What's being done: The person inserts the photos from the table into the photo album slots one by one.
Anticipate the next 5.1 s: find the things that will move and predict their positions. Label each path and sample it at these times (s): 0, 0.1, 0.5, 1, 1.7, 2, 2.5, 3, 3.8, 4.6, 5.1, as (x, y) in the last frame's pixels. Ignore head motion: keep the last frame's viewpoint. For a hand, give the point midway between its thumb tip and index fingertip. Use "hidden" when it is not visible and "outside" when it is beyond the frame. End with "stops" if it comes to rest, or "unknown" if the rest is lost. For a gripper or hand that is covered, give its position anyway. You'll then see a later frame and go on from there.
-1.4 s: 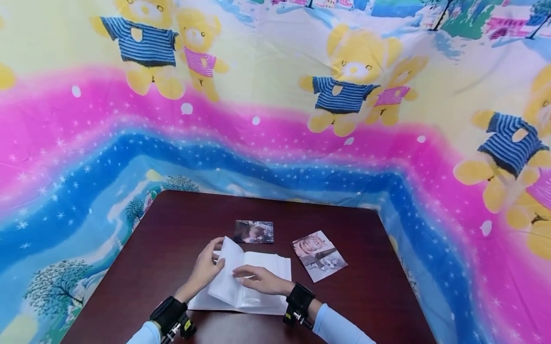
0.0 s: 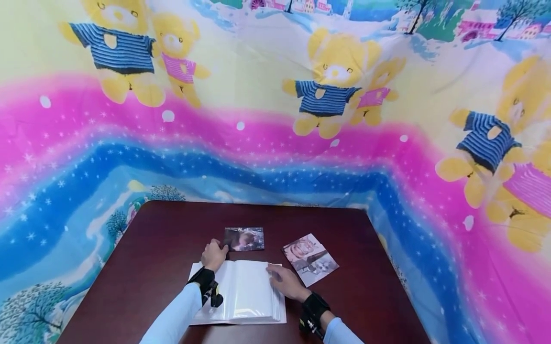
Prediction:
dark portrait photo: (244, 239) (244, 239) (244, 239) (245, 238) (240, 233) (244, 235) (252, 254) (249, 267) (259, 238) stops
left hand: (222, 246) (222, 247) (222, 246) (226, 246) (224, 246) (230, 257) (230, 261) (233, 272) (247, 281) (252, 285) (253, 285)
right hand: (268, 275) (268, 275) (267, 277) (267, 277) (264, 263) (258, 254) (264, 260) (264, 260) (274, 232) (272, 232) (276, 233)

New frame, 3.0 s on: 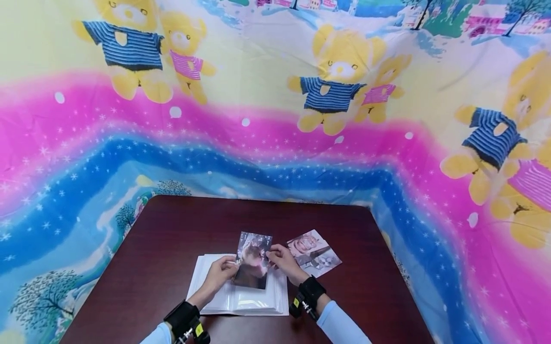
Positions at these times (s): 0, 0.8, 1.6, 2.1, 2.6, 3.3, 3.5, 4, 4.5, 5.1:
dark portrait photo: (253, 260) (262, 232) (260, 228) (263, 229) (261, 236) (260, 240) (261, 239) (258, 243) (257, 246) (256, 258)
left hand: (237, 265) (251, 274) (256, 278) (256, 278) (257, 278) (257, 276) (257, 276) (256, 278) (258, 295) (260, 301)
right hand: (268, 254) (277, 227) (275, 227) (280, 229) (278, 232) (277, 233) (277, 233) (271, 229) (270, 227) (265, 239)

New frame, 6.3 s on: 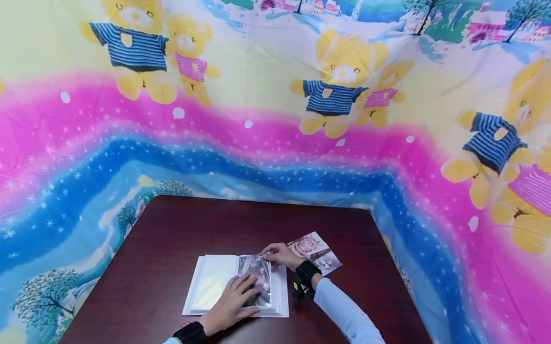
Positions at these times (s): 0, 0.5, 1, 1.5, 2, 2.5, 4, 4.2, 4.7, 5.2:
pink baby photo: (307, 246) (307, 246) (307, 246) (307, 246) (307, 246) (306, 246) (270, 266) (266, 260) (270, 234) (265, 229)
left hand: (261, 300) (238, 250) (208, 266) (245, 283) (253, 285) (253, 288) (259, 272) (254, 268) (250, 270) (259, 280)
right hand: (264, 255) (239, 258) (251, 268) (275, 260) (324, 252) (326, 252) (285, 249) (281, 250) (281, 243) (273, 238)

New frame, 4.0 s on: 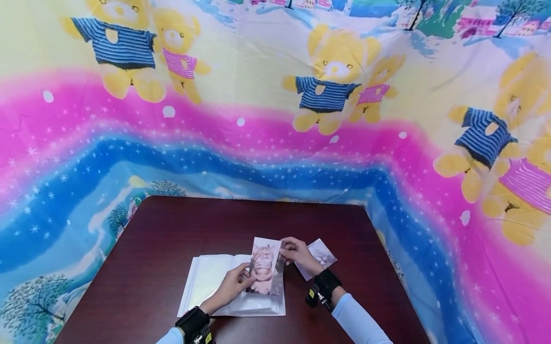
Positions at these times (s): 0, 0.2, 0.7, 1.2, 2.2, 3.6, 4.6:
pink baby photo: (265, 267) (261, 260) (265, 234) (259, 229) (256, 236) (251, 241) (250, 268)
left hand: (255, 272) (250, 268) (246, 270) (255, 279) (254, 280) (255, 299) (253, 302)
right hand: (281, 247) (276, 249) (276, 242) (268, 237) (268, 244) (263, 228) (260, 245)

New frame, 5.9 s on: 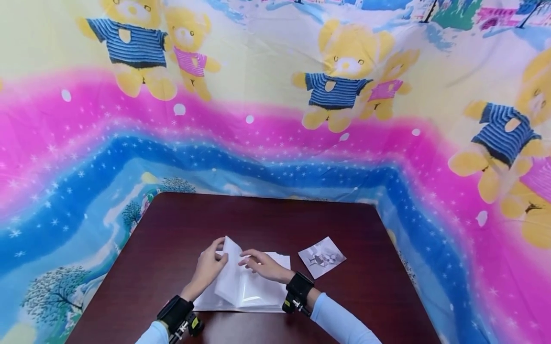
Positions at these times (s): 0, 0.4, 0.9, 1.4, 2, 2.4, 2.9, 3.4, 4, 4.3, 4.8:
pale gray-white photo: (322, 257) (322, 257) (322, 257) (321, 257) (321, 254) (316, 248) (282, 245) (265, 252) (259, 262) (262, 250) (266, 230)
left hand: (226, 247) (215, 261) (256, 278) (261, 287) (261, 289) (261, 287) (262, 262) (254, 261) (245, 256) (244, 256) (264, 278)
right hand: (243, 259) (268, 264) (307, 253) (340, 255) (340, 256) (336, 254) (292, 265) (276, 268) (270, 267) (276, 245) (278, 231)

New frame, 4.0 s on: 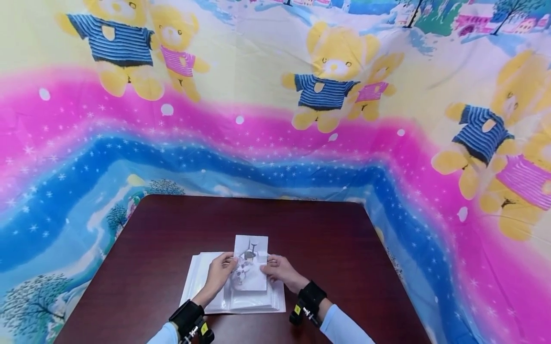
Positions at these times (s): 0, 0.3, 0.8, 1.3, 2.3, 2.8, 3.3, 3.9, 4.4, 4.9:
pale gray-white photo: (251, 263) (254, 251) (258, 230) (259, 228) (254, 241) (253, 242) (252, 258) (251, 274) (251, 280) (251, 280)
left hand: (236, 257) (235, 257) (255, 279) (255, 280) (254, 281) (254, 299) (254, 300) (253, 299) (214, 283) unknown
right hand: (262, 267) (267, 246) (269, 231) (270, 231) (264, 233) (264, 225) (260, 238) (258, 250) (262, 265) unknown

